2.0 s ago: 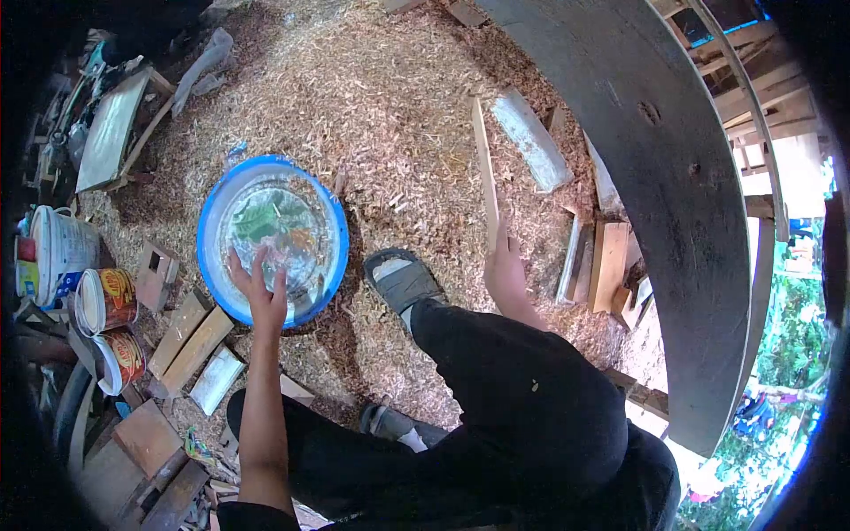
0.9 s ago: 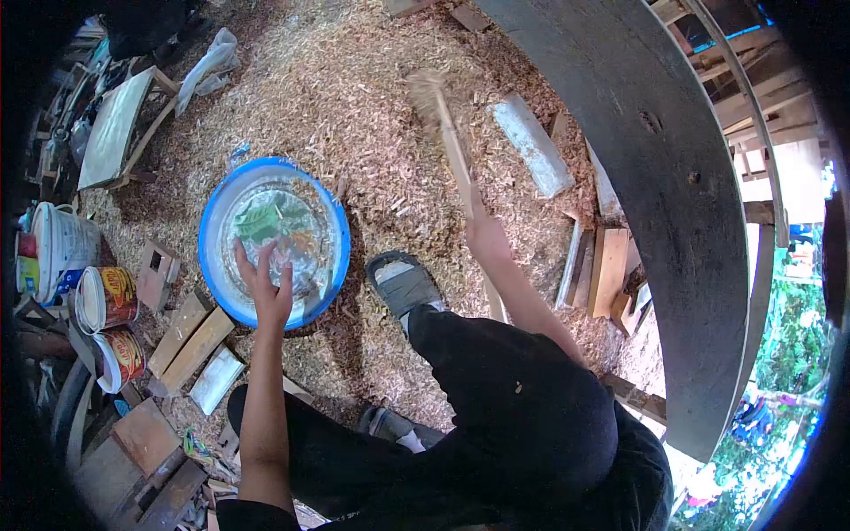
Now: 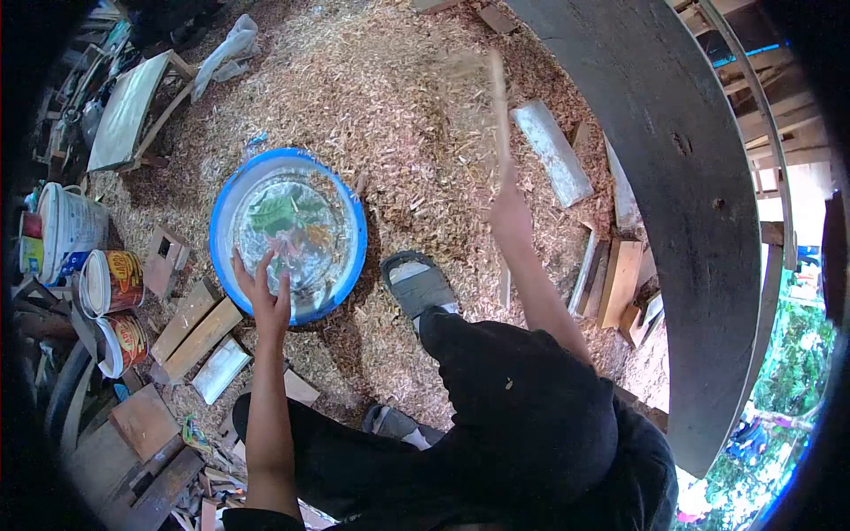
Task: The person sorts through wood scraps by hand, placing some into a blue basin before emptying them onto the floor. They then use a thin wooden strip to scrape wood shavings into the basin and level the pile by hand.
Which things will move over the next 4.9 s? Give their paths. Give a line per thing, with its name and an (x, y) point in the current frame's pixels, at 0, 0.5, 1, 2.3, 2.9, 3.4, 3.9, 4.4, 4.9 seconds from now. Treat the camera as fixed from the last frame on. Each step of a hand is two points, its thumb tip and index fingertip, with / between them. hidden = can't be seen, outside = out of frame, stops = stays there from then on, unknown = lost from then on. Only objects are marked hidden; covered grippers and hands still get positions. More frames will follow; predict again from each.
thin wooden strip: (505, 175) (472, 179) (496, 194) (485, 131) (444, 128) (433, 129) (471, 157) (518, 232) (469, 204)
left hand: (284, 273)/(272, 252) (293, 268)/(283, 245) (287, 269)/(276, 247) (281, 276)/(274, 256) (280, 274)/(270, 254) (282, 270)/(271, 248) (272, 285)/(243, 279) (251, 281)/(234, 289) (240, 310)/(233, 312)
right hand: (501, 197)/(516, 160) (468, 197)/(483, 160) (497, 216)/(517, 192) (483, 157)/(489, 146) (454, 158)/(456, 147) (441, 162)/(443, 149) (487, 202)/(489, 190) (534, 260)/(531, 245) (481, 251)/(484, 223)

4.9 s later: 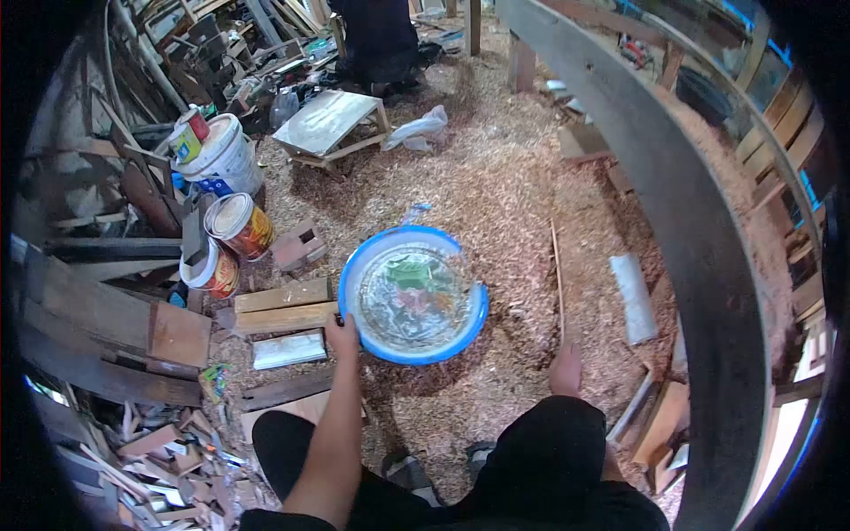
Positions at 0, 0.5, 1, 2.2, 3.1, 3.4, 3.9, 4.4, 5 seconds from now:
blue plastic basin: (413, 293) (415, 312) (415, 316) (417, 318) (407, 319) (415, 320) (401, 318) (407, 314) (409, 319)
thin wooden strip: (560, 319) (566, 309) (565, 317) (514, 331) (567, 334) (544, 327) (540, 279) (518, 286) (547, 296)
left hand: (348, 315)/(340, 313) (361, 347)/(353, 345) (360, 349)/(360, 357) (371, 361)/(368, 362) (352, 353)/(336, 338) (367, 363)/(346, 344) (345, 352)/(325, 336) (355, 347)/(337, 327) (359, 355)/(336, 338)
right hand: (556, 359)/(567, 337) (567, 346)/(573, 323) (564, 336)/(570, 325) (528, 361)/(528, 353) (573, 365)/(577, 350) (555, 360)/(558, 343) (547, 300)/(552, 280) (538, 306)/(534, 295) (558, 321)/(558, 297)

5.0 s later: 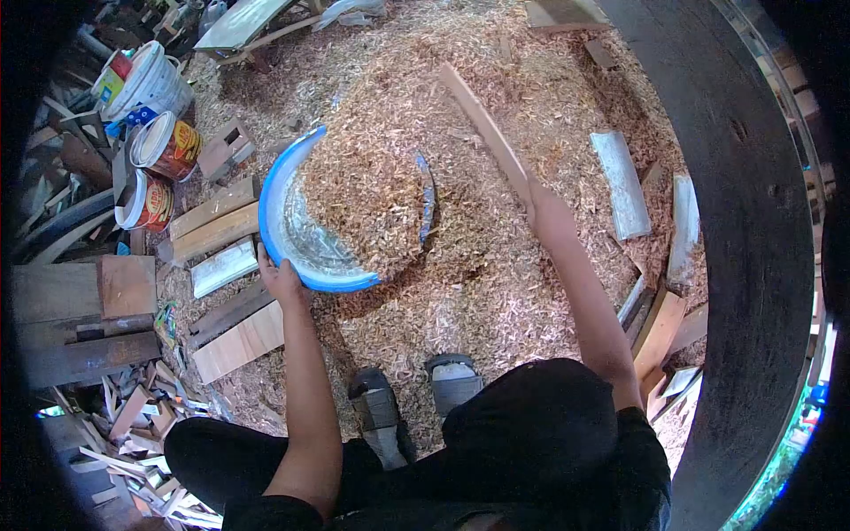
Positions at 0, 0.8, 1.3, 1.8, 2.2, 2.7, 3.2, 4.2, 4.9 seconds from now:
blue plastic basin: (347, 208) (348, 208) (348, 209) (340, 214) (345, 216) (343, 219) (342, 221) (331, 221) (339, 225)
thin wooden strip: (513, 169) (471, 206) (471, 230) (541, 247) (496, 249) (428, 267) (532, 234) (439, 266) (548, 247)
left hand: (287, 259)/(262, 242) (291, 258)/(265, 239) (291, 263)/(262, 245) (280, 269)/(249, 245) (292, 276)/(263, 251) (299, 280)/(271, 255) (295, 281)/(268, 259) (281, 277)/(265, 250) (287, 283)/(275, 260)
right hand: (529, 200)/(528, 170) (489, 230)/(482, 202) (496, 277)/(496, 247) (539, 295)/(555, 268) (504, 300)/(518, 273) (453, 311)/(450, 281) (531, 283)/(543, 258) (471, 311)/(470, 280) (546, 291)/(564, 263)

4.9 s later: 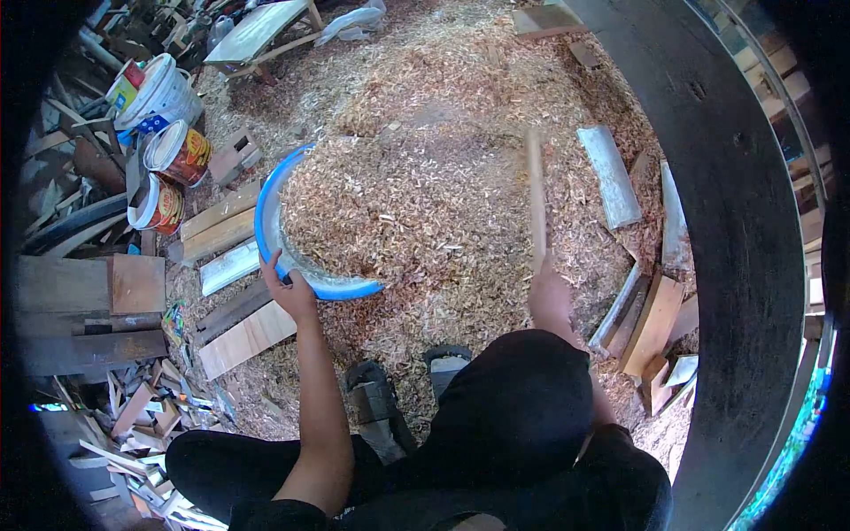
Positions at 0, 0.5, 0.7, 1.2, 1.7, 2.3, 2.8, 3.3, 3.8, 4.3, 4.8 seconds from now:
blue plastic basin: (340, 219) (341, 220) (339, 220) (346, 222) (359, 223) (361, 223) (361, 223) (357, 224) (353, 225) (349, 223) (314, 246)
thin wooden strip: (539, 236) (449, 260) (463, 243) (538, 235) (553, 233) (500, 242) (509, 244) (512, 241) (523, 237) (493, 243) (505, 200)
left hand: (291, 273)/(280, 251) (294, 275)/(283, 253) (293, 276)/(281, 252) (300, 277)/(289, 254) (317, 271)/(297, 258) (349, 242)/(333, 225) (354, 242)/(339, 224) (324, 252)/(299, 243) (313, 276)/(281, 275) (309, 276)/(285, 262) (271, 298)/(248, 285)
right hand: (539, 280)/(555, 251) (503, 290)/(517, 257) (509, 287)/(526, 251) (534, 266)/(555, 246) (547, 262)/(561, 251) (504, 260)/(509, 255) (512, 259)/(514, 260) (513, 259)/(521, 264) (517, 253)/(522, 257) (499, 262)/(502, 263) (509, 212)/(509, 208)

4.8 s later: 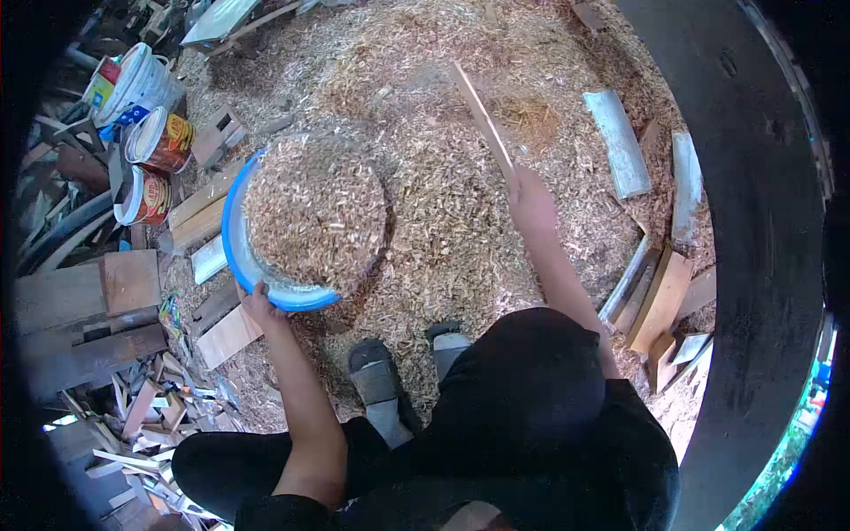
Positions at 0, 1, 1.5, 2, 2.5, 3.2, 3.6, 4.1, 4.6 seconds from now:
blue plastic basin: (305, 222) (269, 266) (263, 262) stops
thin wooden strip: (509, 167) (461, 122) (431, 101) (421, 114) (426, 153) (424, 143) (423, 153) (422, 155) (428, 134)
left hand: (263, 281)/(240, 269) (224, 320)/(213, 328) (330, 147)/(322, 125) (380, 120)/(381, 116) (376, 170)/(382, 162) (370, 150)/(380, 143) (348, 188)/(353, 169) (300, 224)/(296, 205) (291, 228)/(285, 209)
right hand: (514, 181)/(513, 175) (479, 133)/(470, 119) (449, 103)/(440, 97) (453, 119)/(444, 113) (470, 157)/(465, 146) (480, 149)/(471, 138) (480, 156)/(472, 142) (482, 159)/(472, 145) (484, 173)/(487, 158)

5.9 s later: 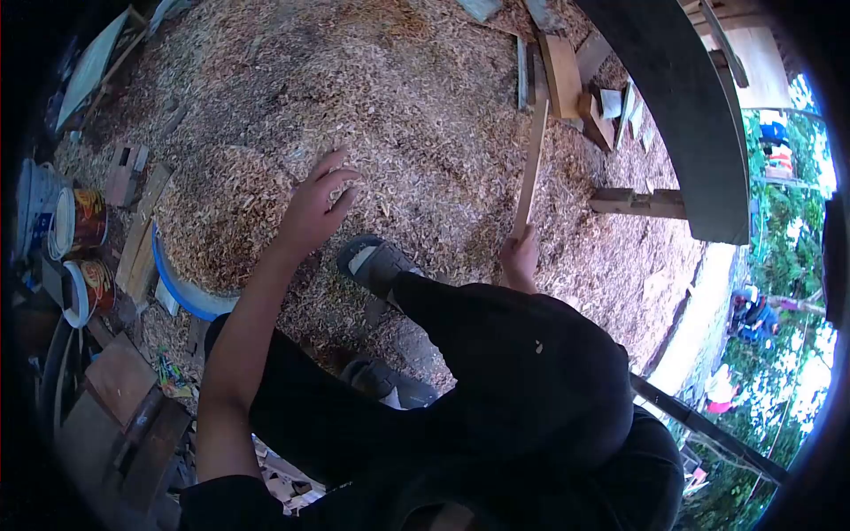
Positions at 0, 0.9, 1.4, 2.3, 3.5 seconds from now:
thin wooden strip: (527, 192) (472, 176) (420, 125) (425, 136) (454, 162)
left hand: (352, 192)/(356, 175) (312, 212)/(312, 202) (273, 239)/(273, 230) (292, 219)/(294, 211) (308, 188)/(308, 169)
right hand: (514, 236)/(523, 230) (465, 200)/(476, 198) (417, 147)/(425, 137) (423, 147)/(430, 137) (473, 181)/(471, 171)

